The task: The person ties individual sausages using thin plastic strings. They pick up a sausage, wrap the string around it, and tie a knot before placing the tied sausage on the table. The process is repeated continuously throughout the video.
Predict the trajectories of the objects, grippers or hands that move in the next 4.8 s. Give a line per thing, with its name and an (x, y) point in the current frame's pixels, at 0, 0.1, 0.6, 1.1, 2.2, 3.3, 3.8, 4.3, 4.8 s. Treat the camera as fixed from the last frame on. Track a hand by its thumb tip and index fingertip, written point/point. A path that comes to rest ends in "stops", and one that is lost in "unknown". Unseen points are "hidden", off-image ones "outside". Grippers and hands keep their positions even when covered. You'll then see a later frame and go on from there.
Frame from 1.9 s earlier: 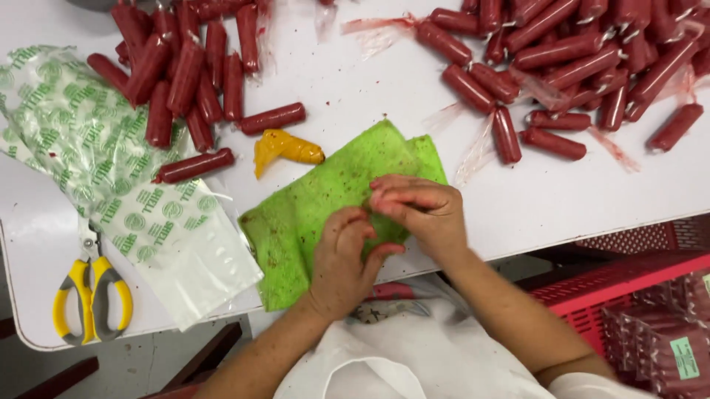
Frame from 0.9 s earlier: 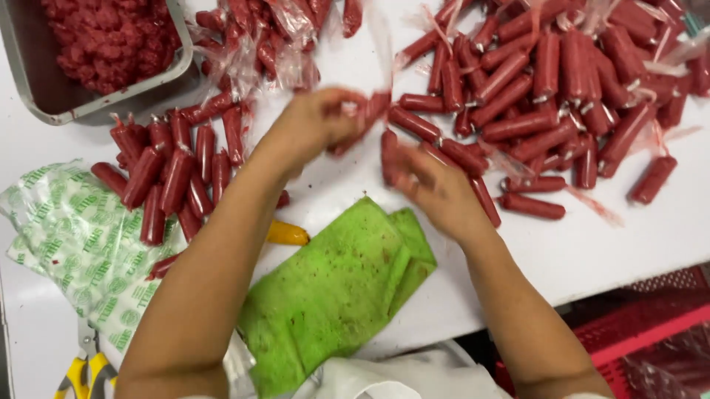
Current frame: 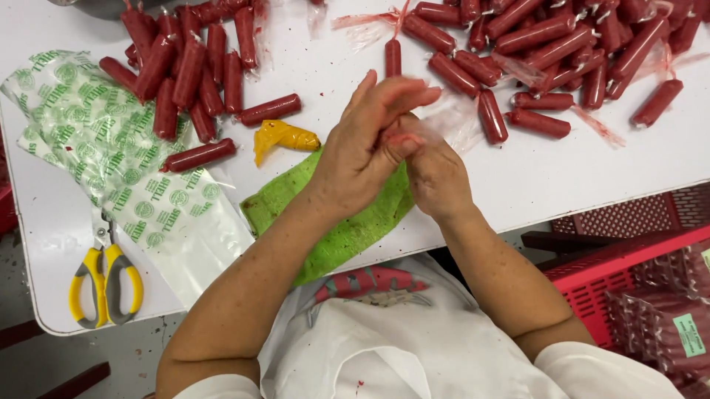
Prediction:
red sausage in plastic casing: (397, 133) (407, 143) (355, 197) (353, 265) (369, 193) (412, 75) stops
red sausage in plastic casing: hidden hidden hidden hidden hidden outside (405, 132) (377, 207) (369, 293)
left hand: (410, 124)/(418, 95) (408, 131)/(417, 115) (329, 241)/(355, 255) (368, 245)/(376, 239) (387, 199)/(353, 186) outside (364, 133)/(366, 133) (284, 201)/(297, 208) (342, 291)/(352, 299)
right hand: (404, 151)/(398, 161) (399, 168)/(392, 172) (350, 238)/(350, 232) (384, 230)/(387, 237) (366, 189)/(356, 177) (434, 112)/(421, 88) (425, 143)/(409, 100) (381, 199)/(382, 210) (386, 295)/(375, 306)

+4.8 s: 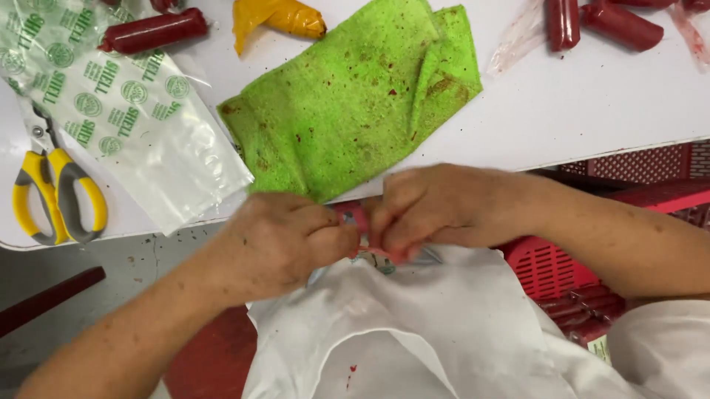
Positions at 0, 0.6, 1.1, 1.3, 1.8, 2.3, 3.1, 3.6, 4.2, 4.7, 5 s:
red sausage in plastic casing: (383, 242) (374, 73) (415, 66) (430, 63) outside outside stops
red sausage in plastic casing: hidden hidden hidden hidden hidden outside (361, 136) (358, 243) (387, 136) (402, 129) (443, 108)
left hand: (344, 231)/(354, 239) (336, 78)/(355, 85) (410, 118)/(361, 83) (411, 34)/(415, 18) outside outside (288, 170)/(324, 181) (348, 204)/(362, 197) (401, 151)/(390, 121) (414, 103)/(425, 96) (422, 5)/(429, 17)
right hand: (402, 243)/(386, 253) (396, 79)/(383, 92) (386, 92)/(388, 72) (396, 54)/(429, 24) outside outside (340, 186)/(357, 182) (397, 225)/(397, 225) (398, 132)/(390, 142) (400, 112)/(426, 80) (442, 61)/(425, 84)

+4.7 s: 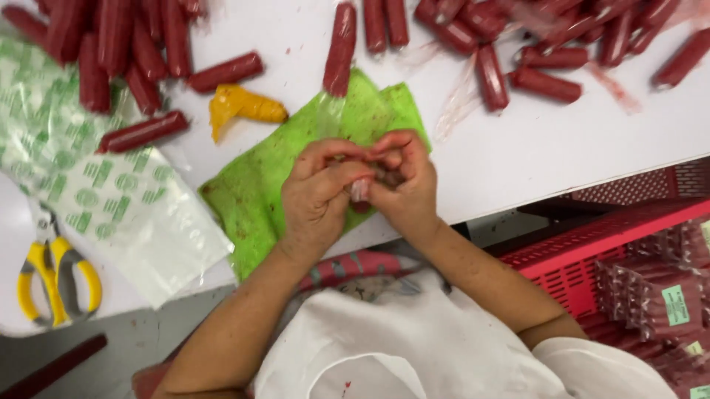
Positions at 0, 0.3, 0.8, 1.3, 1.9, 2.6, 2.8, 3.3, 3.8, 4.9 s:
red sausage in plastic casing: (362, 193) (393, 173) outside stops
red sausage in plastic casing: (341, 49) (341, 49) (344, 30) (351, 162) (358, 265) (366, 188) (362, 184) (369, 159) outside hidden
left hand: (361, 178)/(372, 169) (365, 93)/(371, 102) (197, 114)/(162, 60) (300, 186)/(324, 202) (330, 293)/(335, 290) (328, 185)/(333, 180) (368, 213)/(343, 173) (358, 158)/(368, 154) outside (332, 206)/(347, 215)
right hand: (358, 179)/(378, 150) (382, 140)/(373, 157) (337, 117)/(294, 113) (349, 177)/(356, 190) (363, 284)/(342, 294) (358, 193)/(355, 201) (359, 197)/(345, 193) (352, 161)/(364, 141) outside (343, 184)/(333, 177)

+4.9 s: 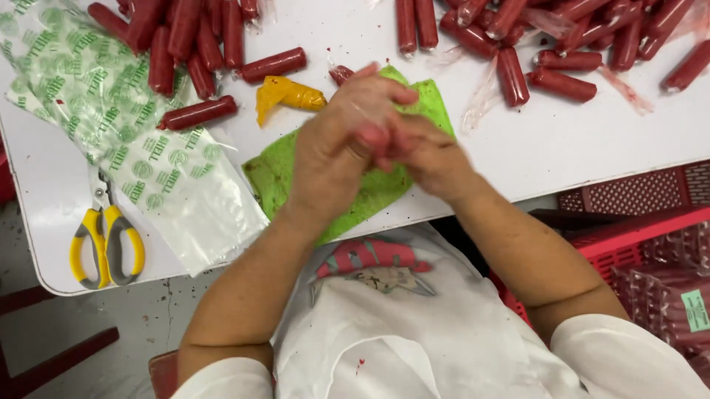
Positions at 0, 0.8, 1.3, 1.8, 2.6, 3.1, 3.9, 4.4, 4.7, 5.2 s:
red sausage in plastic casing: (373, 140) (374, 180) (345, 201) (358, 181) (401, 194) hidden hidden hidden hidden hidden
red sausage in plastic casing: (346, 80) (346, 80) (346, 80) (346, 80) (346, 80) (374, 84) (403, 99) (372, 140) (364, 201) (342, 170)
left hand: (389, 144)/(396, 160) (357, 240)/(391, 258) (369, 194)/(377, 204) (373, 202)/(355, 170) (383, 127)/(391, 127) (388, 135)/(412, 83) (418, 63)/(409, 62) (264, 180)/(280, 160) (358, 251)/(363, 264) (382, 176)/(391, 192)
right hand: (381, 153)/(371, 149) (377, 227)/(366, 224) (382, 185)/(382, 190) (370, 186)/(357, 188) (386, 161)/(378, 162) unknown

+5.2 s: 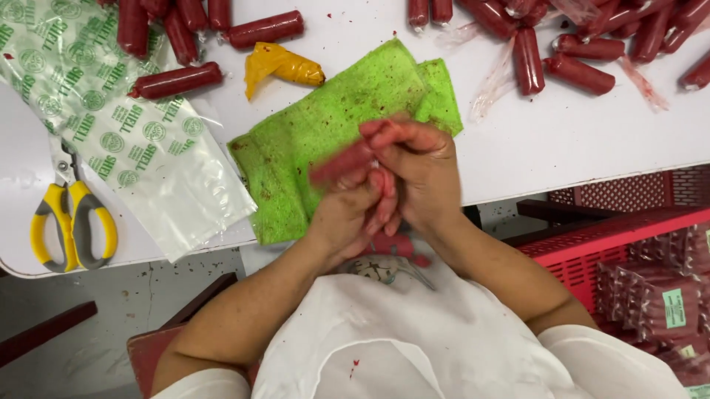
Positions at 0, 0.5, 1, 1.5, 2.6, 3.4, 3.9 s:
red sausage in plastic casing: (342, 163) (374, 155) (400, 134) outside hidden hidden hidden
red sausage in plastic casing: hidden hidden hidden outside (381, 161) (374, 124) (380, 114)
left hand: (383, 169)/(391, 187) (393, 184)/(376, 137) (402, 114)/(413, 114) outside (358, 233)/(365, 240) (351, 131)/(362, 134) (396, 150)/(369, 128)
right hand: (381, 145)/(381, 143) (384, 161)/(374, 161) (381, 126)/(395, 92) outside (374, 220)/(363, 219) (386, 135)/(384, 138) (388, 135)/(381, 120)

